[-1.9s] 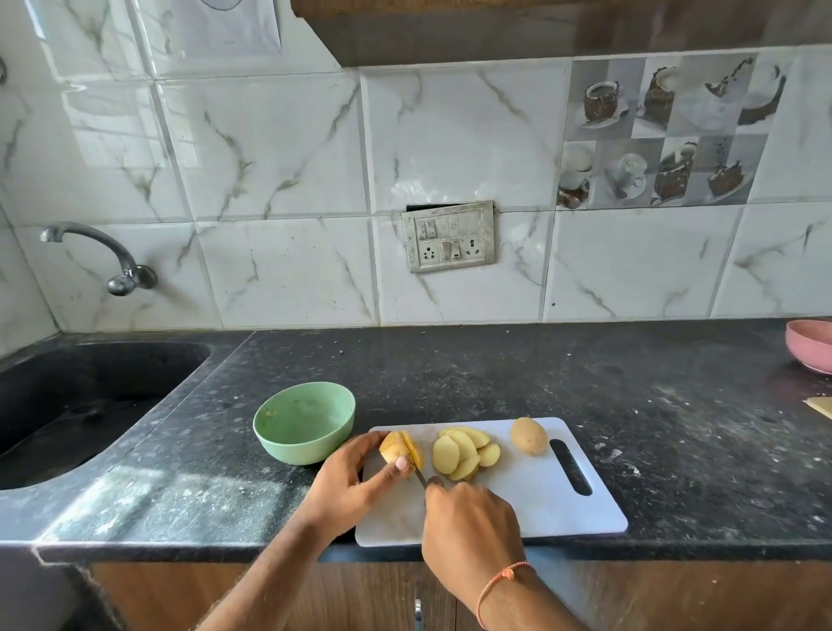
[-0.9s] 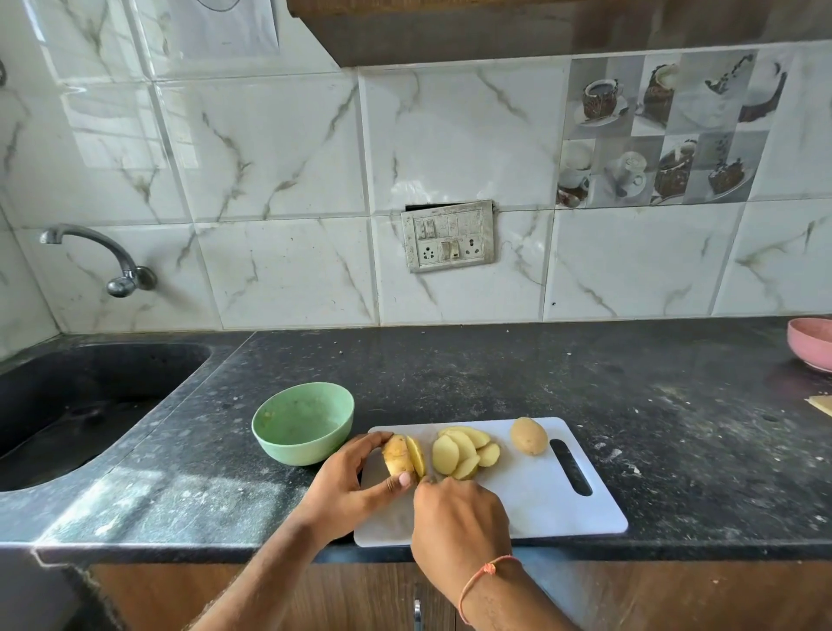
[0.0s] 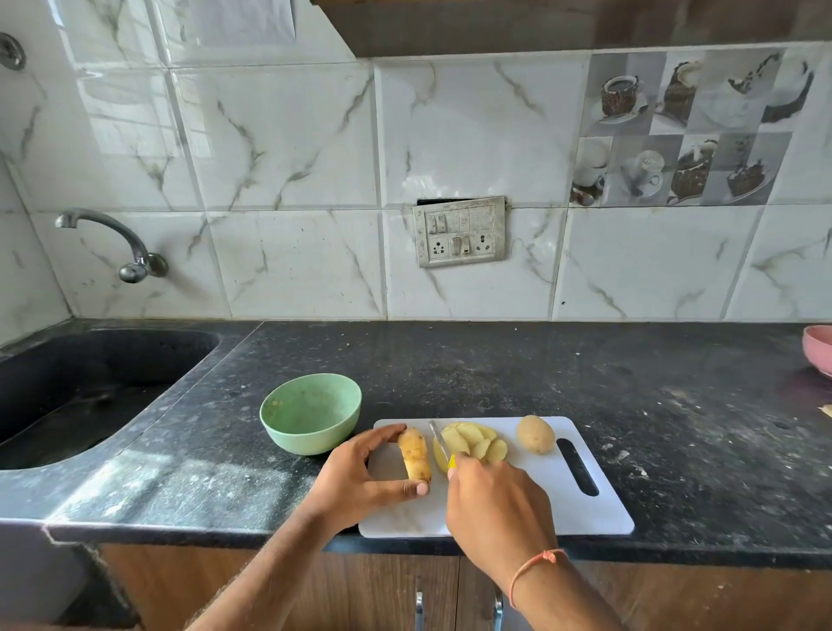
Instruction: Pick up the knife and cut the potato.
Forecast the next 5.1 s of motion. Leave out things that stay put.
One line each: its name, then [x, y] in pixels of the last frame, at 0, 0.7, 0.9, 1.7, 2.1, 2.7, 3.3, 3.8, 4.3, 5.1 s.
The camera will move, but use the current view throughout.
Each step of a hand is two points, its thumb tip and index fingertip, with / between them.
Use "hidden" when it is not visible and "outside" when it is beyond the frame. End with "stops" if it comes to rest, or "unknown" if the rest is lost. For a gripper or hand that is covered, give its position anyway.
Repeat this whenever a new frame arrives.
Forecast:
small knife with yellow handle: [446, 454] [423, 437] [420, 434] [419, 425] [414, 427] hidden hidden hidden [434, 489] [432, 453]
right hand: [462, 466]/[456, 477] [424, 449]/[438, 468] [416, 441]/[437, 462] [427, 450]/[437, 448] [426, 456]/[431, 443] [430, 467]/[434, 455] [437, 476]/[447, 463] [429, 471]/[441, 463] [453, 512]/[449, 511] [446, 460]/[443, 470]

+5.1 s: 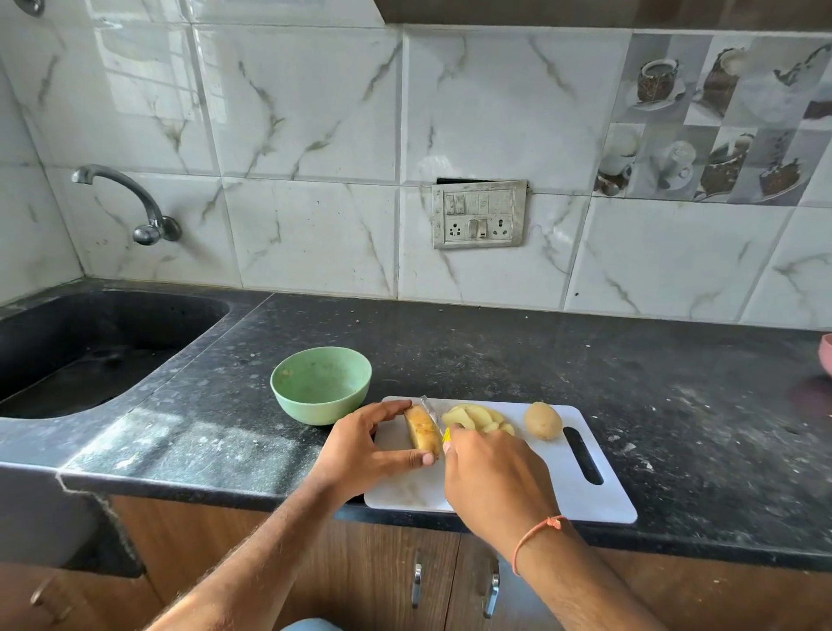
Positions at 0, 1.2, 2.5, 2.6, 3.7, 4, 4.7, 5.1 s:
small knife with yellow handle: [442, 431] hidden [439, 455] [439, 453] [440, 470] [443, 466] [442, 449] [444, 454]
left hand: [433, 462]/[416, 404] [431, 455]/[416, 404] [433, 455]/[413, 402] [432, 456]/[412, 404] [428, 445]/[409, 403] [427, 447]/[410, 403] [432, 456]/[416, 407] [432, 456]/[414, 407]
right hand: [455, 438]/[452, 448] [439, 436]/[433, 422] [462, 487]/[448, 453] [458, 483]/[446, 455] [461, 494]/[451, 447] [470, 493]/[456, 443] [465, 463]/[450, 421] [463, 471]/[454, 427]

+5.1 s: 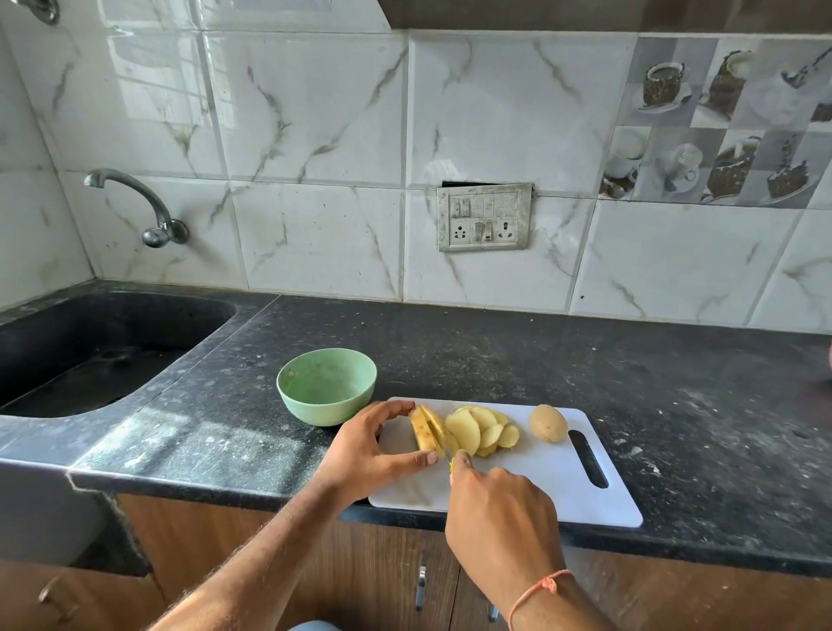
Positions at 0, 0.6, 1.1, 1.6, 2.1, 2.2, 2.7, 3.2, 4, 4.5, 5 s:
small knife with yellow handle: [449, 455] [439, 431] [450, 432] [454, 433] [462, 456] [463, 460] [464, 456] [455, 452] [451, 458] [440, 442] [429, 436]
large yellow potato: [425, 432] [423, 431] [433, 450] [428, 458] [437, 453] [438, 453] [438, 450] [426, 441] [422, 435] stops
left hand: [437, 458]/[419, 409] [437, 456]/[421, 407] [406, 456]/[421, 426] [414, 456]/[426, 426] [425, 450]/[422, 427] [427, 452]/[424, 427] [452, 487]/[429, 422] [445, 472]/[426, 408] [435, 462]/[419, 406] [430, 467]/[409, 408] [431, 466]/[410, 409]
right hand: [467, 473]/[459, 428] [459, 443]/[454, 420] [472, 452]/[466, 449] [470, 451]/[465, 443] [469, 467]/[467, 443] [464, 468]/[463, 452] [461, 463]/[465, 451] [461, 458]/[457, 444] [459, 459]/[465, 481] [452, 456]/[445, 452] [443, 456]/[439, 406]

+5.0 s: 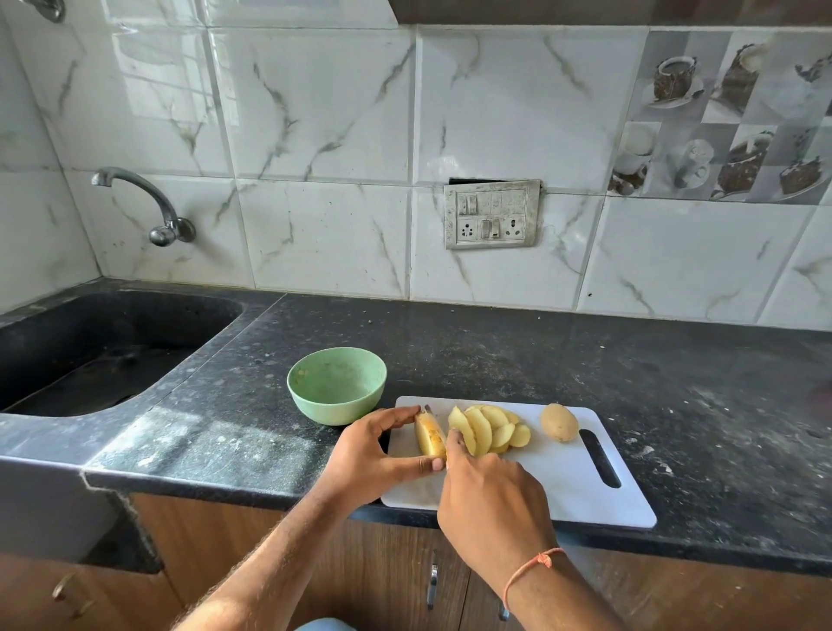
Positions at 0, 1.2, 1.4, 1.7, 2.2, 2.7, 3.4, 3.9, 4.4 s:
small knife with yellow handle: [442, 436] [429, 421] [431, 421] [440, 419] [431, 418] [441, 429] hidden hidden [448, 448]
left hand: [444, 466]/[421, 409] [441, 467]/[430, 427] stops
right hand: [456, 456]/[451, 406] [452, 450]/[441, 404] [448, 448]/[444, 402] [459, 442]/[450, 397] [452, 447]/[445, 407] [462, 455]/[450, 424] [453, 454]/[446, 444] [465, 468]/[449, 451] [471, 480]/[453, 430]

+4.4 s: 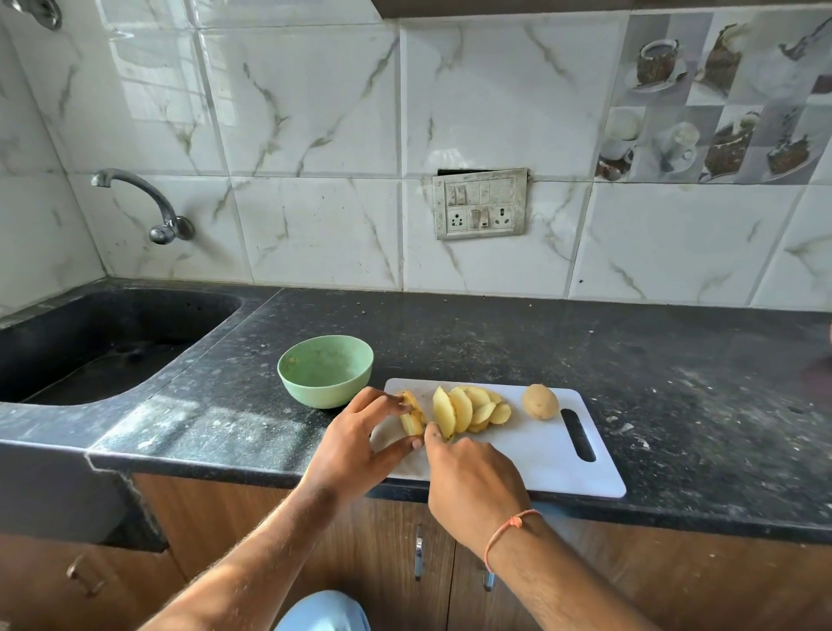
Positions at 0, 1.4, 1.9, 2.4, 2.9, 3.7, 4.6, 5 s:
small knife with yellow handle: [426, 425] [435, 437] [427, 457] [427, 424] [434, 427] [436, 427] [446, 429] [455, 426]
large yellow potato: [412, 415] [412, 415] [411, 413] [411, 412] [410, 412] [406, 409] [398, 405] [393, 403]
left hand: [420, 441]/[410, 408] [420, 439]/[407, 409] [416, 434]/[406, 404] [421, 434]/[406, 403] [417, 432]/[402, 402] [402, 425]/[403, 390] [374, 419]/[392, 387] [385, 412]/[385, 391]
right hand: [448, 454]/[432, 408] [447, 466]/[432, 430] [456, 494]/[441, 438] [448, 443]/[438, 410] [457, 444]/[445, 404] [453, 428]/[452, 443] [461, 432]/[456, 436] [475, 435]/[472, 446]

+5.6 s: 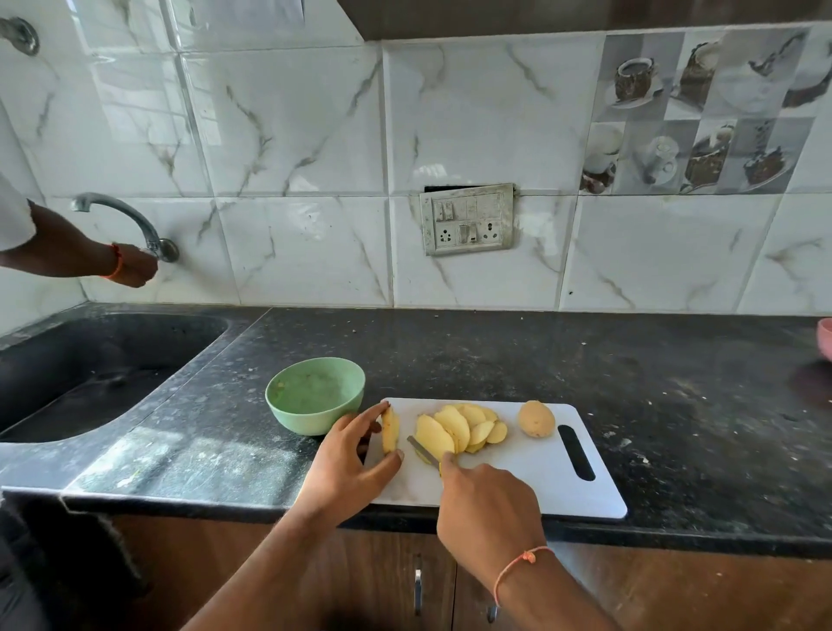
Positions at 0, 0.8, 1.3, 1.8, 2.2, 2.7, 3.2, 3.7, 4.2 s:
small knife with yellow handle: [433, 461] [493, 414] [499, 406] [500, 408] [498, 411] [490, 421] [442, 424] [418, 422] hidden
large yellow potato: [389, 431] [387, 438] [403, 426] [407, 437] [411, 432] stops
left hand: [402, 455]/[385, 400] [401, 460]/[390, 410] [419, 434]/[414, 393] [430, 474]/[413, 410] [441, 471]/[416, 400] [447, 476]/[422, 400] [442, 475]/[421, 396] [428, 467]/[417, 409] [429, 471]/[418, 408]
right hand: [456, 480]/[446, 435] [506, 427]/[489, 407] [514, 423]/[498, 409] [512, 424]/[501, 407] [509, 423]/[499, 405] [501, 435]/[494, 413] [450, 439]/[452, 446] [424, 447]/[427, 446] [426, 446]/[431, 443]

